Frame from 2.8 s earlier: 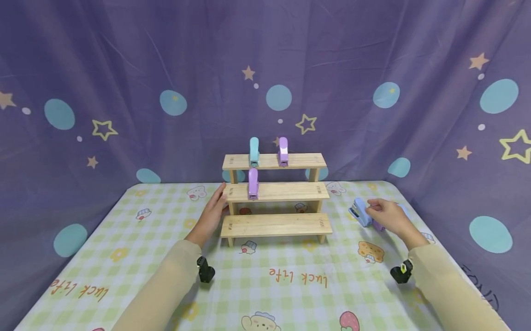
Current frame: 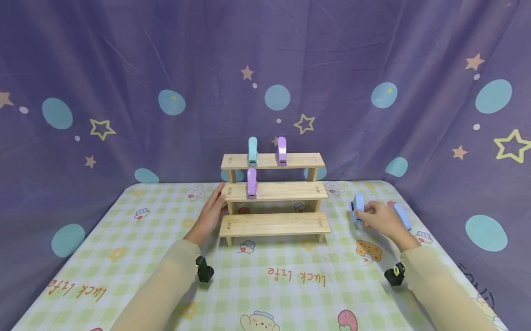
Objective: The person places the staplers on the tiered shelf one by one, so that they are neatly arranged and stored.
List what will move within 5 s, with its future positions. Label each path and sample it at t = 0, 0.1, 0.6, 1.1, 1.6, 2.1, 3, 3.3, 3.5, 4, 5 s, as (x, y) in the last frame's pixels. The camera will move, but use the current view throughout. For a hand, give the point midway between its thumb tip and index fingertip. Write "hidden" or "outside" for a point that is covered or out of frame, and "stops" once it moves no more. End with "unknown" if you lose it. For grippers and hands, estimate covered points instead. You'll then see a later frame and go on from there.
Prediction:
blue stapler: (358, 208) (358, 206) (353, 194) (337, 187) (313, 185) (294, 186) (284, 184) stops
right hand: (352, 214) (353, 212) (348, 200) (333, 193) (310, 192) (292, 191) (281, 189) (280, 189) (279, 188) (278, 188) (294, 188)

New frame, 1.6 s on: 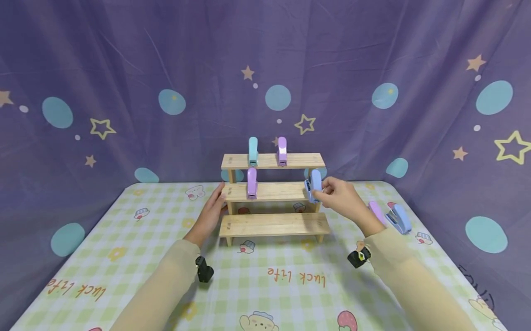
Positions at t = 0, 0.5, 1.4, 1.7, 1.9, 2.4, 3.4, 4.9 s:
blue stapler: (314, 186) (294, 186) (284, 184) stops
right hand: (310, 192) (292, 191) (281, 190) (280, 189) (279, 189) (278, 188) (294, 188) (369, 199)

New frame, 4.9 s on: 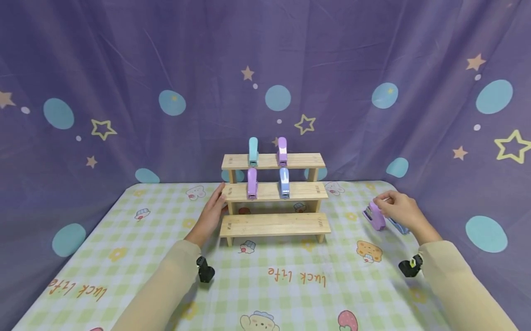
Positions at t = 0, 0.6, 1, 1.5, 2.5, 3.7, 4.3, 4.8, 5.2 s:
purple stapler: (375, 216) (375, 216) (375, 215) (374, 216) (374, 215) (357, 208) (329, 212) (302, 217) (279, 222)
right hand: (369, 199) (372, 209) (371, 214) (372, 215) (370, 216) (354, 209) (326, 215) (298, 220) (275, 225)

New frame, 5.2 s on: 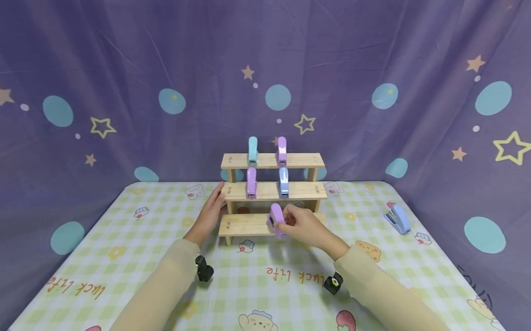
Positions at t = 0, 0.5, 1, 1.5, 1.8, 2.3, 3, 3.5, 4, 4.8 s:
purple stapler: (278, 222) (258, 221) (255, 219) stops
right hand: (274, 224) (253, 226) (249, 224) (247, 222) (247, 222) (246, 222) (258, 218) (285, 216) (320, 209) (378, 205)

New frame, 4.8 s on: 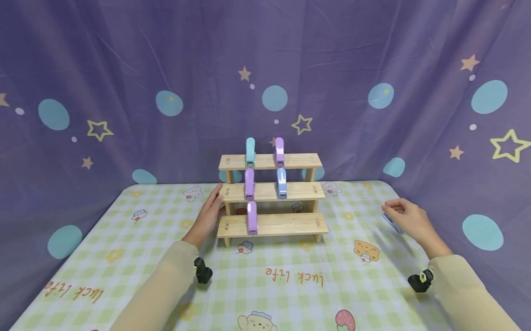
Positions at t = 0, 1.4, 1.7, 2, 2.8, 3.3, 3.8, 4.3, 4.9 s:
blue stapler: (392, 222) (395, 218) (395, 218) (395, 218) (395, 218) (388, 216) (373, 211) (355, 211) (329, 217)
right hand: (377, 205) (395, 217) (394, 217) (394, 217) (394, 216) (386, 214) (370, 209) (351, 212) (326, 220)

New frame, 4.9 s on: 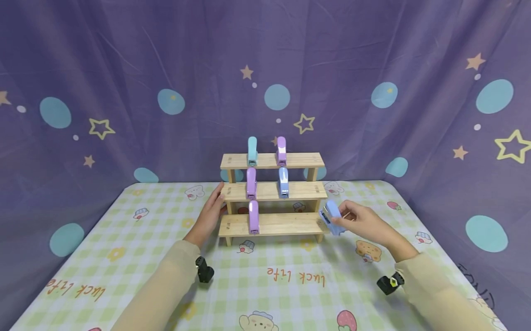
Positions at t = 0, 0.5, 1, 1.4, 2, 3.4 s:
blue stapler: (332, 217) (310, 219) (295, 219) (290, 217) stops
right hand: (328, 220) (307, 220) (291, 221) (285, 220) (281, 220) (284, 215)

